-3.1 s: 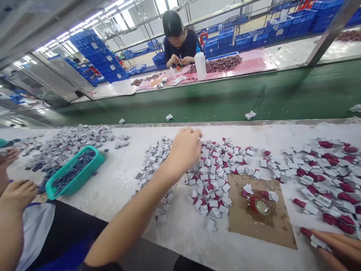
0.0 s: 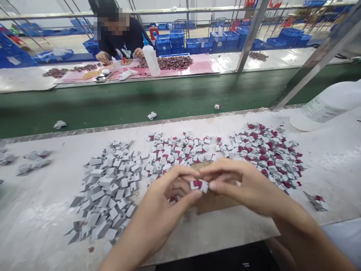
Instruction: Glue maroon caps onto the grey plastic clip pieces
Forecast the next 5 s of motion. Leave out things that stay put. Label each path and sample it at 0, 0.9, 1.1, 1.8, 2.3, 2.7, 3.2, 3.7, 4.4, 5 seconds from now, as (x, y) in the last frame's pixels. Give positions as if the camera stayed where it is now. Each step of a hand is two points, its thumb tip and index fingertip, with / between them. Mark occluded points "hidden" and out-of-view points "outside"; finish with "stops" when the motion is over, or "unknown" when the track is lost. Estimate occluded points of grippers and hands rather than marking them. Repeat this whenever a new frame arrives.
grey clip piece with maroon cap: (201, 185) (204, 110) (126, 119) stops
grey plastic clip piece: (194, 185) (203, 112) (122, 120) stops
grey clip piece with maroon cap: hidden (236, 140) (235, 144) (231, 167) (228, 184) (229, 184) (235, 186) (228, 192) (197, 124) (205, 108)
grey plastic clip piece: hidden hidden hidden (142, 168) (171, 230) (171, 231) (219, 185) (220, 192) (194, 124) (203, 109)
grey clip piece with maroon cap: (263, 99) (263, 99) (263, 99) (263, 99) (263, 99) (263, 99) (263, 99) (263, 99) (224, 106) (238, 137)
left hand: (202, 187)/(198, 182) (203, 109)/(199, 105) (182, 122)/(182, 117) (145, 171)/(143, 168) (173, 235)/(179, 226) (169, 237)/(171, 229) (227, 189)/(226, 183) (227, 196)/(228, 191) (194, 125)/(195, 124) (206, 108)/(202, 106)
right hand: (208, 174)/(199, 168) (234, 144)/(230, 142) unknown

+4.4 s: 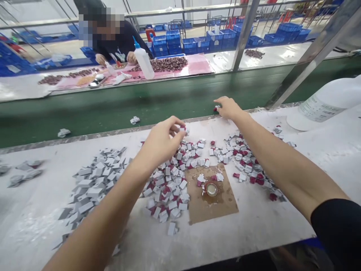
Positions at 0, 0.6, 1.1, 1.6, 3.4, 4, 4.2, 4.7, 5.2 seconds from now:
grey clip piece with maroon cap: (184, 131) (198, 111) (76, 153) stops
grey plastic clip piece: (181, 130) (195, 111) (73, 152) stops
grey clip piece with maroon cap: (217, 108) (228, 142) (246, 202) (242, 210) (214, 195) (222, 200) (219, 204) (212, 217) (138, 192)
grey plastic clip piece: hidden hidden hidden (121, 225) hidden (202, 203) (208, 201) (209, 213) (133, 185)
left hand: (183, 130)/(184, 129) (199, 111)/(195, 108) (139, 174)/(145, 168) (119, 229)/(119, 217) unknown
right hand: (212, 109)/(211, 103) (226, 149)/(226, 144) (248, 204)/(243, 198) (249, 218)/(245, 214) (224, 194)/(215, 194) (226, 198)/(222, 192) (224, 202)/(220, 196) (224, 216)/(215, 217) (256, 177)/(250, 169)

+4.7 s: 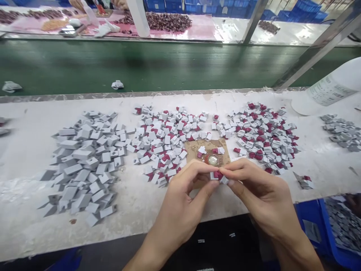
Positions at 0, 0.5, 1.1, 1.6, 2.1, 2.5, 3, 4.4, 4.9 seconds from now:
grey clip piece with maroon cap: (221, 177) (134, 144) hidden hidden hidden hidden hidden hidden hidden
grey plastic clip piece: (213, 176) (130, 148) hidden hidden hidden hidden hidden hidden hidden
grey clip piece with maroon cap: hidden hidden (243, 159) (237, 167) (236, 167) (220, 163) (220, 164) (193, 173) (142, 165)
grey plastic clip piece: hidden hidden hidden hidden (127, 175) (142, 192) (143, 199) (184, 174) (138, 168)
left hand: (219, 180)/(225, 176) (135, 153)/(135, 139) (124, 181)/(126, 172) (114, 174)/(101, 170) (125, 179)/(127, 176) (144, 196)/(135, 206) (143, 201)/(142, 200) (184, 178)/(187, 168) (145, 171)/(136, 166)
right hand: (228, 180)/(222, 178) (258, 151)/(253, 144) (240, 165)/(242, 160) (240, 173)/(240, 169) (238, 171)/(239, 165) (227, 168)/(222, 164) (226, 167)/(219, 165) (226, 175)/(220, 164) (243, 145)/(242, 135)

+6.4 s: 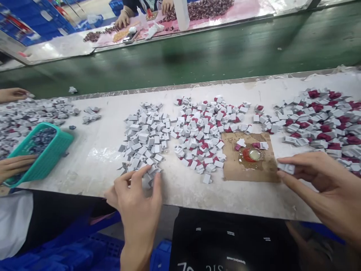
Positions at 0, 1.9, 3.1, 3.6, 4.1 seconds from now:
grey clip piece with maroon cap: (286, 168) (264, 154) (264, 172) hidden hidden
grey plastic clip piece: (153, 170) (202, 176) (254, 169) hidden hidden
left hand: (156, 174)/(151, 167) (202, 179)/(199, 169) (255, 171)/(264, 168) unknown
right hand: (275, 173)/(276, 164) (271, 158)/(264, 152) (267, 173)/(263, 166) (324, 151)/(312, 141) (318, 147)/(311, 141)

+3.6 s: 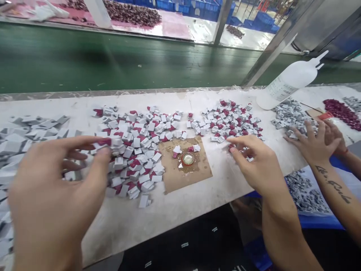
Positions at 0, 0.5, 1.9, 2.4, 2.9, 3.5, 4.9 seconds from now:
grey clip piece with maroon cap: hidden (231, 144) (212, 164) (194, 163) (194, 161) (196, 172) (87, 172)
grey plastic clip piece: hidden hidden (106, 214) (121, 208) (138, 201) (185, 173) (80, 176)
right hand: (230, 148)/(224, 142) (229, 145)/(226, 141) (215, 168)/(212, 163) (200, 165)/(190, 160) (199, 164)/(190, 159) (199, 173)/(195, 165) (230, 152)/(227, 149)

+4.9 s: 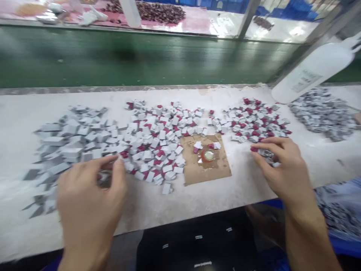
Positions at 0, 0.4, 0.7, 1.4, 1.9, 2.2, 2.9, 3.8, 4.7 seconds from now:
grey plastic clip piece: (118, 157) (111, 159) (111, 159) (111, 159) (111, 159) (111, 159) (111, 159) hidden hidden
grey clip piece with maroon cap: (259, 151) (236, 165) (237, 161) (231, 160) (214, 158) (220, 156) (216, 172) hidden hidden
grey plastic clip piece: hidden hidden (84, 191) (143, 187) (165, 182) (188, 169) (207, 171) hidden hidden
grey clip piece with maroon cap: hidden hidden hidden hidden hidden hidden hidden (263, 159) (236, 161)
left hand: (121, 162)/(120, 159) (65, 195)/(64, 186) (89, 192)/(87, 189) (150, 188)/(147, 180) (168, 185)/(169, 179) (194, 173)/(194, 166) (213, 174)/(215, 170) unknown
right hand: (255, 151)/(251, 148) (230, 169)/(232, 163) (237, 164)/(235, 158) (234, 163)/(233, 158) (221, 159)/(214, 157) (224, 159)/(219, 152) (218, 174)/(212, 168) (256, 157)/(252, 156) (240, 166)/(237, 165)

